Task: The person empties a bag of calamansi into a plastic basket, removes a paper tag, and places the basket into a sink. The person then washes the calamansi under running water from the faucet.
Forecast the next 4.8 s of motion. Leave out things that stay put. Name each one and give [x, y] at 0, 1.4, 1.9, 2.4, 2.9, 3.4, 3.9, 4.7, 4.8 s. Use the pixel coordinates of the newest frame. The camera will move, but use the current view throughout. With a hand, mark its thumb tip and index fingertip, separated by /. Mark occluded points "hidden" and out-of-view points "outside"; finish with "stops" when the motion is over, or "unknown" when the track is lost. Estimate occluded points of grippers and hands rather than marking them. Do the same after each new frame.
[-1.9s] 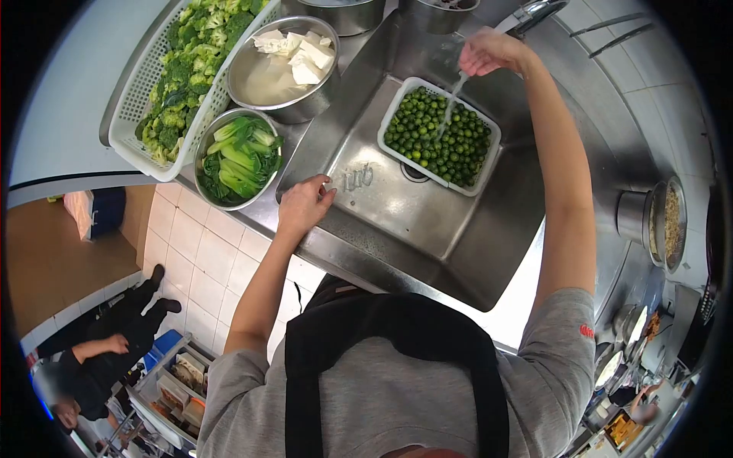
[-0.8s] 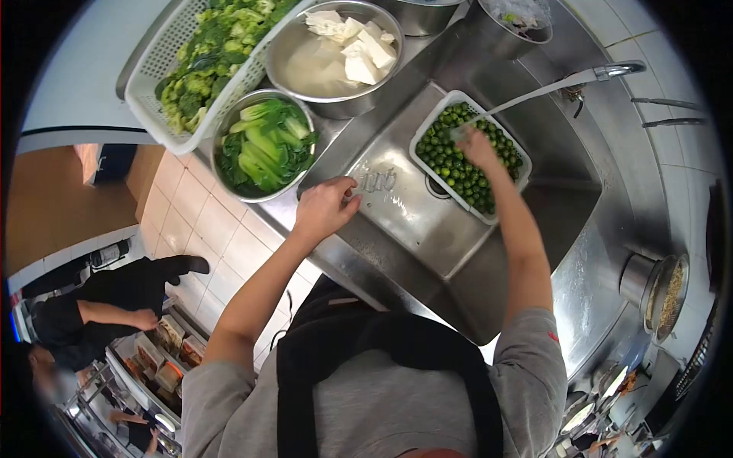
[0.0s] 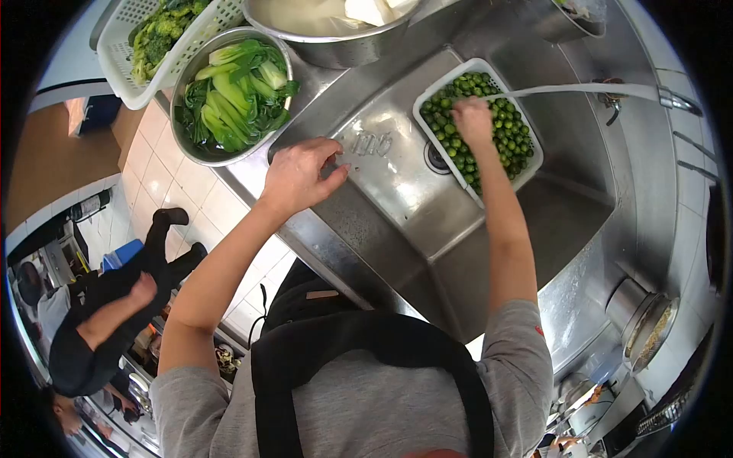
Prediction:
white plastic basket of calamansi: [478, 133] [451, 130] [449, 132] [449, 133] [448, 132] [452, 130] [451, 119] [444, 122] [444, 122]
left hand: [343, 168]/[336, 155] [244, 300]/[244, 298] [230, 355]/[230, 350] [260, 327]/[259, 324] [259, 330]/[259, 330] [217, 277]/[220, 283] [321, 228]/[325, 211] [321, 221]/[318, 212] [320, 220]/[318, 211]
right hand: [449, 117]/[454, 111] [448, 199]/[438, 186] [446, 201]/[441, 194] [443, 203]/[440, 193] [443, 203]/[439, 192] [472, 184]/[486, 179] [479, 165]/[499, 153] [497, 71]/[487, 67] [495, 70]/[485, 70]

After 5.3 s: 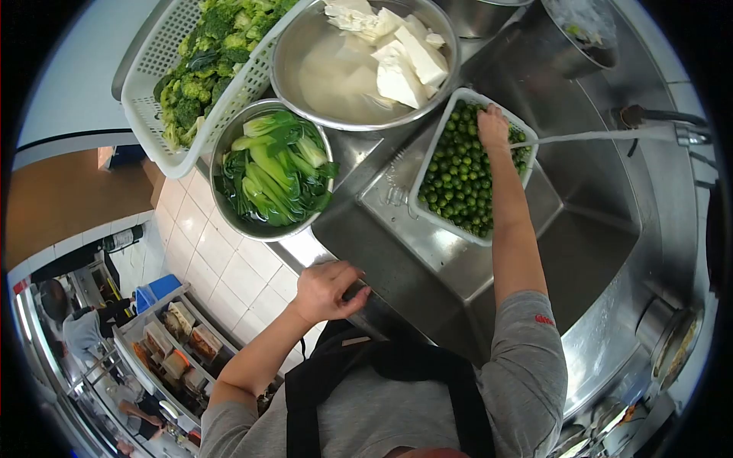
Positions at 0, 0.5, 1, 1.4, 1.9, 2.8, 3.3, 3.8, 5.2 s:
right hand: [482, 121]/[482, 116] [495, 130]/[489, 120] [505, 149]/[509, 147] [466, 180]/[486, 161] [518, 139]/[518, 144] [545, 145]/[534, 158] [561, 158]/[556, 170] [560, 165]/[555, 179] [574, 96]/[560, 93]

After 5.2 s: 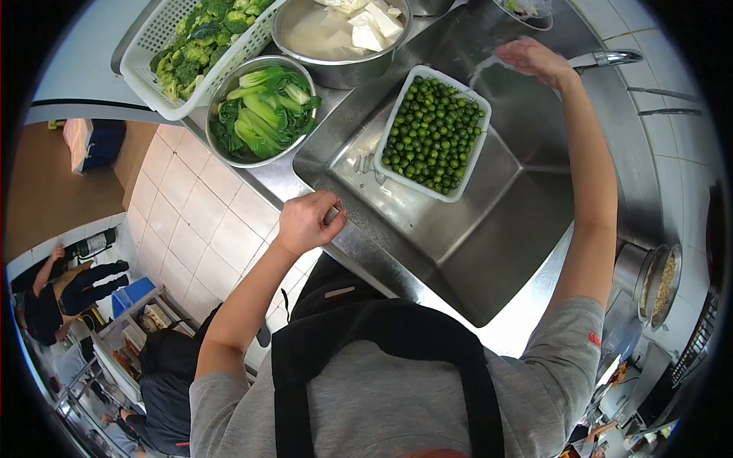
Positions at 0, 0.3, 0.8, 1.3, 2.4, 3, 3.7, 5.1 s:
right hand: [507, 49]/[498, 51] [514, 40]/[494, 47] [513, 52]/[496, 68] [518, 70]/[507, 78] [486, 90]/[472, 101] [501, 78]/[505, 84] [507, 49]/[488, 56] [496, 103]/[483, 107]

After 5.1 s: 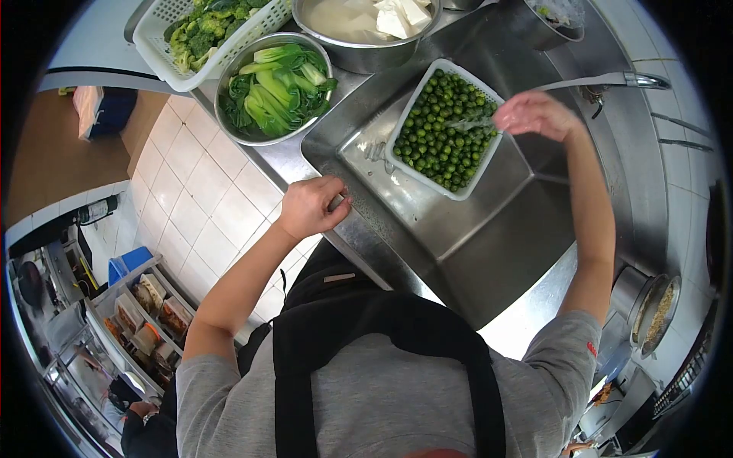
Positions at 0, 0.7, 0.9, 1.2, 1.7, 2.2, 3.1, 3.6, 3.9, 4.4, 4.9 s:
left hand: [346, 200]/[340, 195] [346, 200]/[340, 196] [346, 200]/[340, 195] [346, 199]/[340, 196] [374, 177]/[374, 167] [566, 117]/[560, 130] [591, 105]/[578, 107] [570, 58]/[587, 76] [445, 136]/[440, 140] [509, 63]/[529, 69] [556, 43]/[576, 48]
right hand: [519, 107]/[504, 110] [550, 69]/[541, 67] [558, 75]/[537, 65] [464, 143]/[454, 147] [527, 68]/[512, 64] [600, 159]/[584, 142] [561, 97]/[548, 85] [597, 92]/[582, 68] [465, 166]/[459, 164] [556, 91]/[547, 83] [601, 85]/[588, 64]

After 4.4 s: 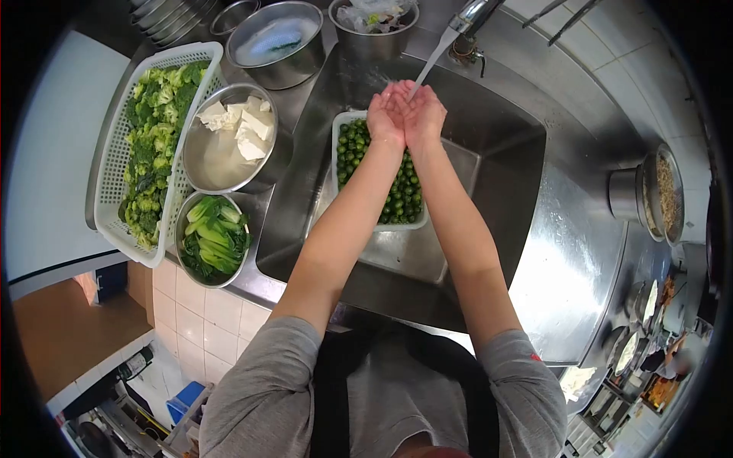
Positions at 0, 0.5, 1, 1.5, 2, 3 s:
left hand: [372, 94]/[392, 85] [382, 52]/[404, 38] [352, 185]/[352, 190] [362, 98]/[379, 87] [401, 97]/[411, 103] [337, 207]/[339, 222]
right hand: [423, 86]/[411, 86] [448, 50]/[424, 42] [406, 186]/[396, 185] [413, 86]/[391, 84] [456, 78]/[448, 81] [398, 119]/[398, 111]

